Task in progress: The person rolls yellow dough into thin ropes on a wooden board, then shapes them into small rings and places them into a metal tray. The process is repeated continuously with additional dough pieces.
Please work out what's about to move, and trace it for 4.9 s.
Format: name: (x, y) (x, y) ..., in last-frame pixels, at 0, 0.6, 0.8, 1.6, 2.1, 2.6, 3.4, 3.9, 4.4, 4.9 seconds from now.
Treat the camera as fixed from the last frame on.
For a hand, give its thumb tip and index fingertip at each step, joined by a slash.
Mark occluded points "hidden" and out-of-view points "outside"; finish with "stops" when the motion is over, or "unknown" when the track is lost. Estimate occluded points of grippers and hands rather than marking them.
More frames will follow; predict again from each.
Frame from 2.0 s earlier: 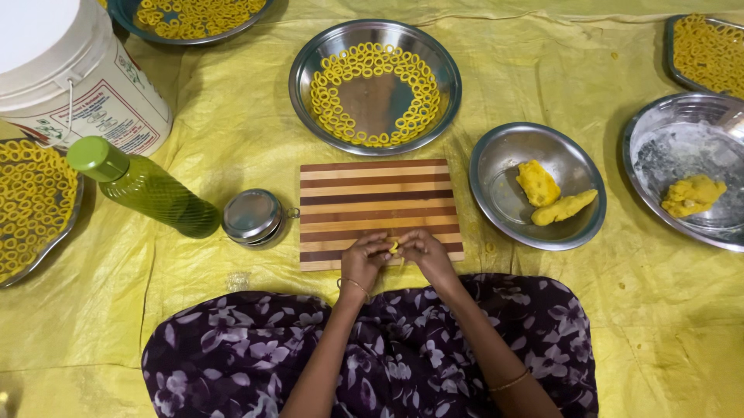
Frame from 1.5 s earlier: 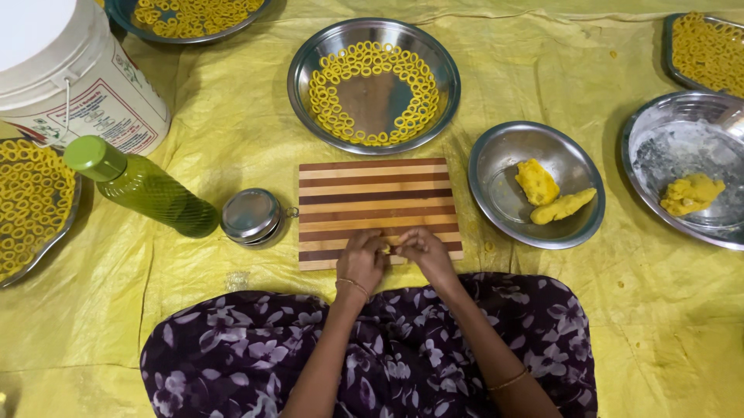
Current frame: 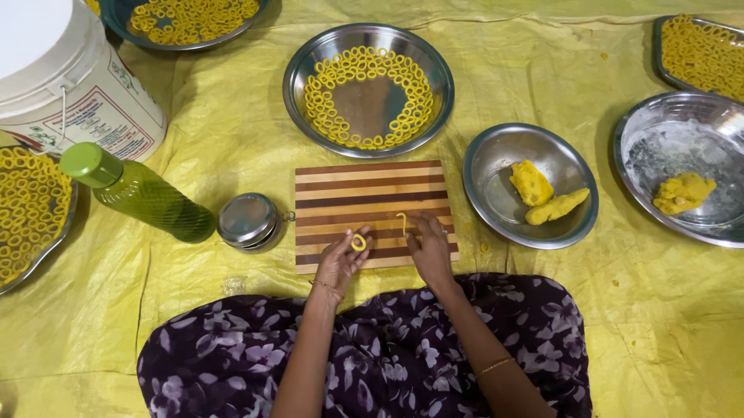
small yellow dough ring: (358, 243) (361, 237) (364, 233) (358, 235) (351, 234) (353, 234) (348, 233) (349, 238) (366, 239) (380, 243)
left hand: (352, 229)/(360, 233) (356, 234)/(360, 236) (359, 238)/(361, 236) (351, 232)/(358, 240) (339, 227)/(356, 239) (357, 234)/(363, 238) (355, 234)/(364, 235) (334, 224)/(363, 237) (342, 227)/(371, 227) (360, 233)/(380, 231)
right hand: (408, 236)/(410, 217) (409, 236)/(410, 218) (408, 236)/(410, 218) (407, 236)/(410, 217) (406, 236)/(410, 218) (406, 235)/(410, 218) (406, 235)/(409, 217) (406, 235)/(410, 218) (388, 239)/(388, 219) (379, 250)/(375, 237)

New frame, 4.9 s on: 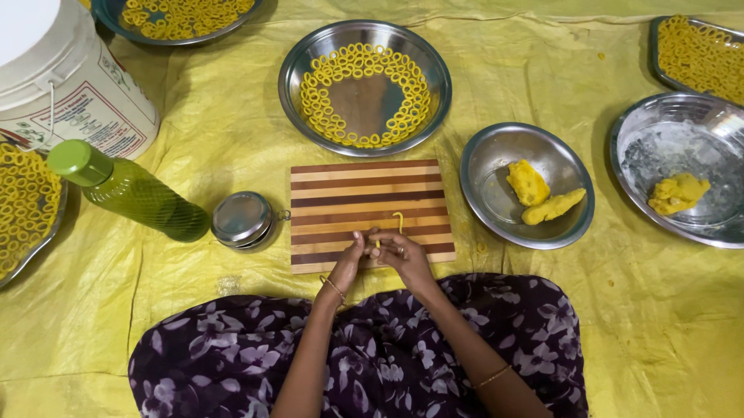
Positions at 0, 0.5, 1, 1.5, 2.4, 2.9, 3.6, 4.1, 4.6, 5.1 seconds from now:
small yellow dough ring: (377, 244) (378, 243) (386, 239) (380, 240) (376, 242) (386, 232) (356, 120) hidden hidden hidden
short yellow dough strip: (400, 221) (400, 221) (400, 221) (400, 221) (400, 221) (400, 221) (400, 221) (400, 221) (400, 221) (403, 238)
left hand: (356, 234)/(376, 232) (348, 229)/(379, 245) (342, 229)/(383, 244) (372, 250)/(374, 243) (372, 246)/(370, 242) (350, 230)/(350, 226) (347, 222)/(352, 220) (344, 222)/(349, 219) (351, 229)/(355, 226) (363, 242)/(365, 238)
right hand: (375, 252)/(371, 238) (376, 249)/(371, 236) (381, 247)/(378, 234) (389, 239)/(378, 231) (387, 248)/(380, 231) (393, 233)/(390, 222) (360, 119)/(355, 111) (380, 113)/(374, 120) (408, 231)/(417, 230) (415, 235)/(413, 231)

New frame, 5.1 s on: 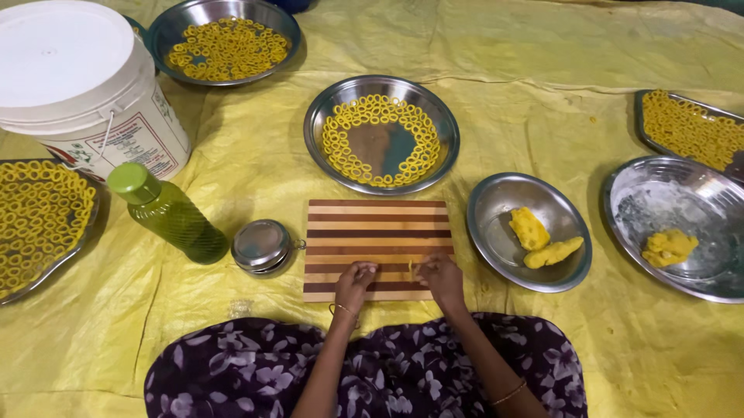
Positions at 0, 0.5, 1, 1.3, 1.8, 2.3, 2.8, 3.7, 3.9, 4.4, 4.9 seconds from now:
short yellow dough strip: (412, 268) (405, 273) (386, 269) (391, 258) (387, 255) (384, 264) stops
right hand: (423, 265)/(422, 261) (420, 268)/(410, 257) (394, 264)/(389, 255) (398, 252)/(394, 246) (398, 247)/(397, 242) (388, 266)/(387, 264) (389, 266)/(388, 263) (391, 263)/(388, 260) (391, 262)/(387, 255) (389, 261)/(386, 256) (386, 263)/(382, 258)

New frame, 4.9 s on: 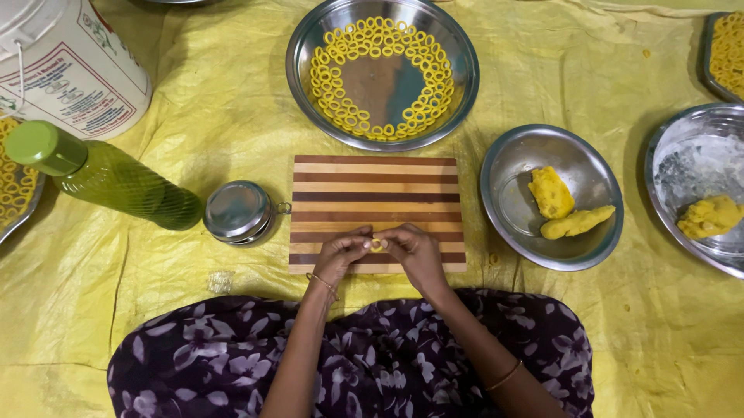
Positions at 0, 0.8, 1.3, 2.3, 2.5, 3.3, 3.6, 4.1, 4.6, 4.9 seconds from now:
short yellow dough strip: (377, 244) (380, 231) (380, 114) hidden hidden hidden hidden hidden hidden hidden
long yellow dough log: (578, 222) (578, 222) (578, 222) (578, 222) (574, 228) (556, 233) (398, 285) (380, 311) (380, 308) (373, 288)
left hand: (368, 247)/(371, 240) (360, 236)/(362, 232) (362, 229)/(364, 224) (341, 226)/(347, 222) (335, 233)/(338, 227) (337, 242)/(340, 236) (329, 256)/(383, 253) (379, 305)/(399, 289) (400, 305)/(406, 295) (392, 285)/(393, 268)
right hand: (383, 244)/(379, 237) (389, 230)/(387, 222) (388, 114)/(381, 108) (600, 237)/(606, 226) (606, 230)/(610, 209) (548, 244)/(566, 224) (417, 299)/(415, 271) (415, 301)/(408, 286) (415, 292)/(413, 283) (455, 263)/(452, 256)

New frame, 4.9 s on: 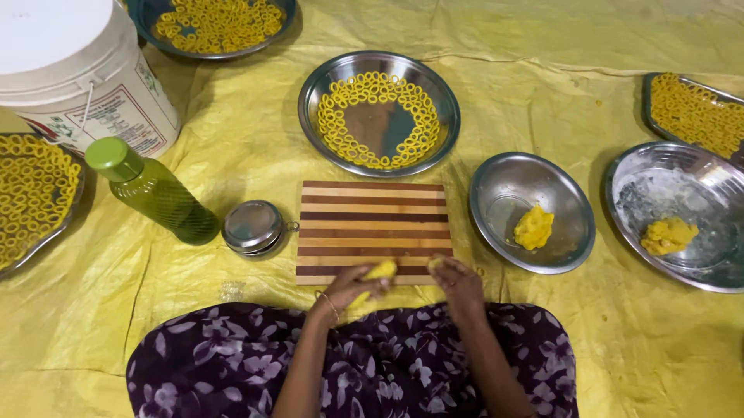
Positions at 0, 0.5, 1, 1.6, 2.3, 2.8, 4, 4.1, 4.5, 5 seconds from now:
long yellow dough log: (372, 283) (336, 221) (331, 218) stops
small yellow dough piece: (436, 264) (411, 254) (413, 246) hidden hidden hidden hidden hidden hidden hidden
left hand: (388, 279)/(388, 269) (340, 232)/(329, 207) (374, 247)/(374, 220) (371, 260)/(357, 209) (375, 260)/(357, 211) (374, 260)/(357, 210) (369, 254)/(359, 204) (376, 260)/(358, 209) stops
right hand: (442, 266)/(440, 261) (408, 251)/(417, 243) (428, 214)/(431, 217) (380, 216)/(392, 187) (391, 211)/(406, 184) (395, 209)/(396, 190) (370, 230)/(375, 206) (388, 209)/(402, 185) (370, 229)/(376, 207) (380, 231)/(384, 222)

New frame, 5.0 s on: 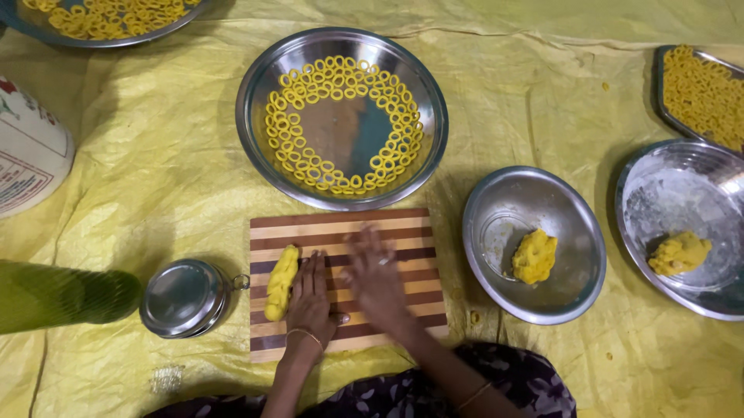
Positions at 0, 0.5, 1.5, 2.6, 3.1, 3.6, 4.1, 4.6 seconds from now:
small yellow dough piece: hidden hidden (393, 279) (381, 260) hidden hidden hidden (385, 260)
left hand: (345, 315)/(319, 250) (347, 315)/(318, 251) (346, 320)/(319, 251) (345, 316)/(318, 249) (345, 317)/(316, 250) (340, 297)/(316, 244) (343, 314)/(316, 249) (345, 316)/(314, 248)
right hand: (349, 275)/(353, 259) (376, 242)/(395, 208) (394, 231)/(411, 205) (386, 229)/(405, 203) (361, 255)/(370, 225) (329, 274)/(339, 238) (349, 254)/(364, 221) (390, 228)/(408, 203)

